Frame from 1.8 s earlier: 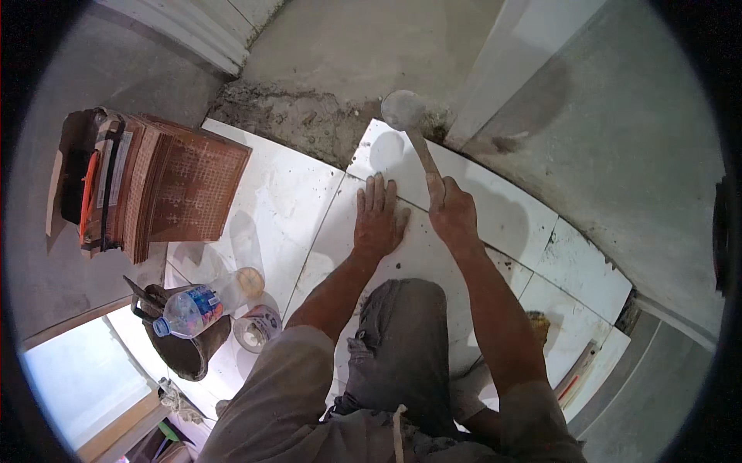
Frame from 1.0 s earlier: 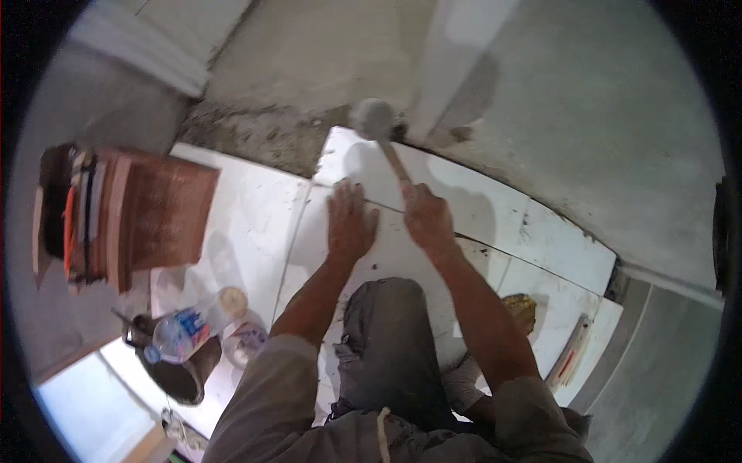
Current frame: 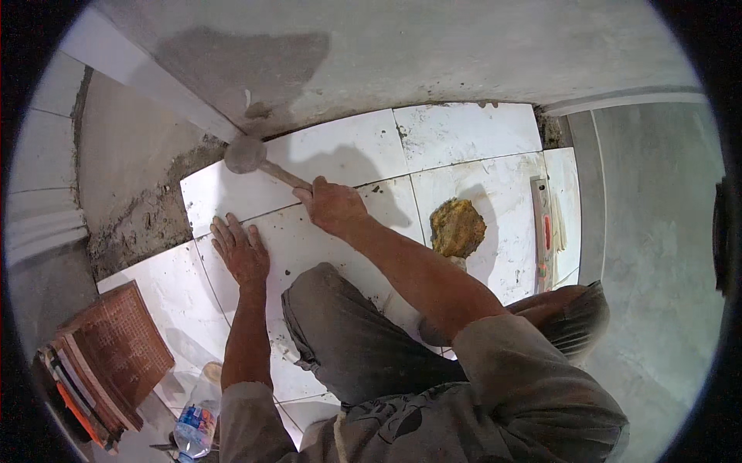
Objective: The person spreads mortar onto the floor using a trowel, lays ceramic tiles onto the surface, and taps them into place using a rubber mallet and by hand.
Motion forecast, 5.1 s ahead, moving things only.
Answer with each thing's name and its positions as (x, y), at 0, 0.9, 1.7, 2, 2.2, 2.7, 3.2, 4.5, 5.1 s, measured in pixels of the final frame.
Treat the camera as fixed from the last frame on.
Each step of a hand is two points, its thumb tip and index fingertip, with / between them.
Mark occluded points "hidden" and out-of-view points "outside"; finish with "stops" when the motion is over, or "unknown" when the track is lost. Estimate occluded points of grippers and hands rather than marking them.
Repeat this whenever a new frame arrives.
rubber mallet with wooden handle: (264, 166) (276, 177) (292, 174) (231, 183) (303, 165) (429, 151) (183, 207) (373, 160) (357, 161)
left hand: (251, 227)/(229, 214) (220, 215)/(198, 208) (222, 220)/(202, 210) (223, 220)/(202, 209) (222, 218)/(202, 208) (226, 219)/(201, 213) (222, 221)/(198, 214) stops
right hand: (291, 195)/(315, 196) (309, 214)/(327, 211) (314, 215)/(323, 208) (292, 217)/(312, 216) (327, 204)/(344, 210) (417, 197)/(409, 212) (259, 236)/(270, 217) (380, 195)/(375, 217) (364, 204)/(364, 227)

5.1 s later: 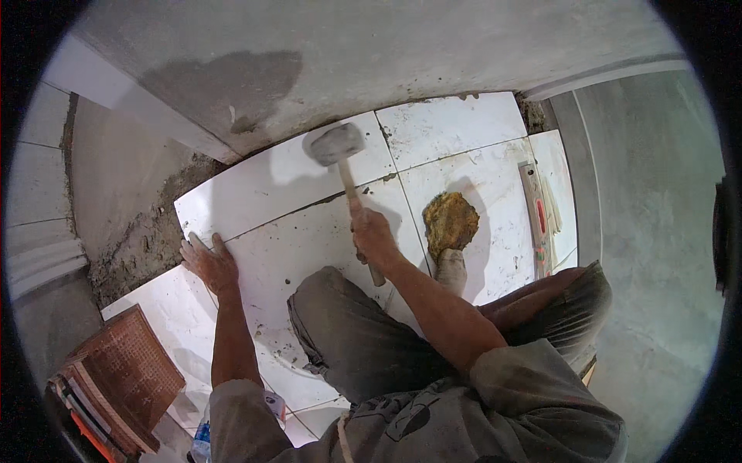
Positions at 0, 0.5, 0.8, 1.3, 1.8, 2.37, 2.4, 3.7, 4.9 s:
rubber mallet with wooden handle: (344, 166) (360, 160) (356, 159) (339, 162) (330, 167) (308, 176) (295, 178) (340, 147) (495, 208)
left hand: (216, 236)/(190, 233) (216, 235)/(191, 234) (219, 235)/(194, 236) (222, 237)/(199, 231) (241, 246)/(214, 240) (229, 234)/(205, 226) (228, 234)/(205, 226) (290, 182)/(252, 163) (282, 240)/(257, 222)
right hand: (355, 207)/(358, 229) (357, 209)/(358, 229) (359, 213)/(363, 224) (353, 197)/(366, 213) (347, 201)/(361, 212) (333, 210)/(350, 215) (323, 214)/(339, 215) (353, 189)/(362, 202) (479, 223)/(468, 237)

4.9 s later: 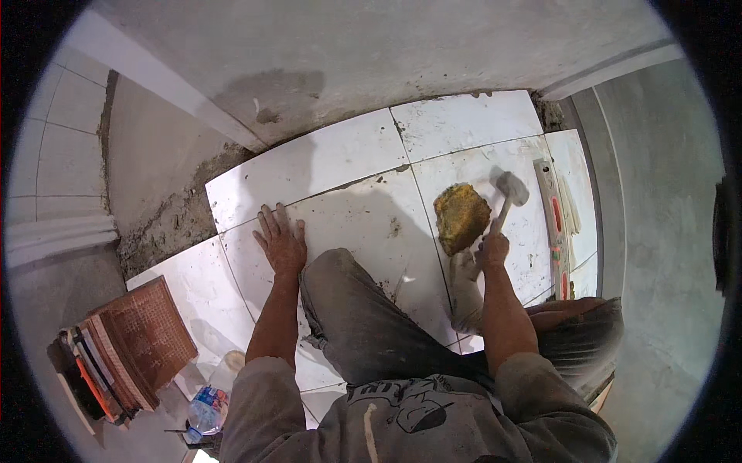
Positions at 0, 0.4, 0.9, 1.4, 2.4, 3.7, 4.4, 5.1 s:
right hand: (492, 217)/(481, 232) (425, 166)/(444, 148) (378, 134)/(402, 117) (352, 147)/(366, 125) (414, 182)/(422, 156) (302, 223)/(315, 188) (201, 246)/(191, 219) (227, 239)/(220, 226)

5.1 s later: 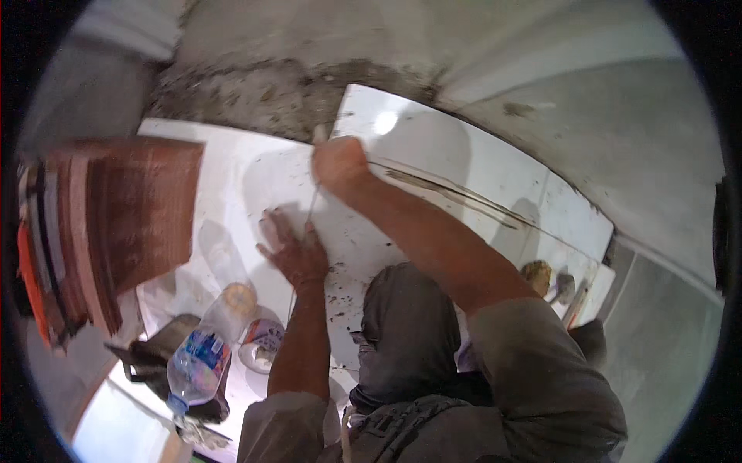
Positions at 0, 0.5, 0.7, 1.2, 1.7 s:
right hand: (326, 159)/(322, 137) (340, 192)/(337, 178) (438, 197)/(455, 179) (414, 204)/(440, 175) (509, 274)/(543, 274)

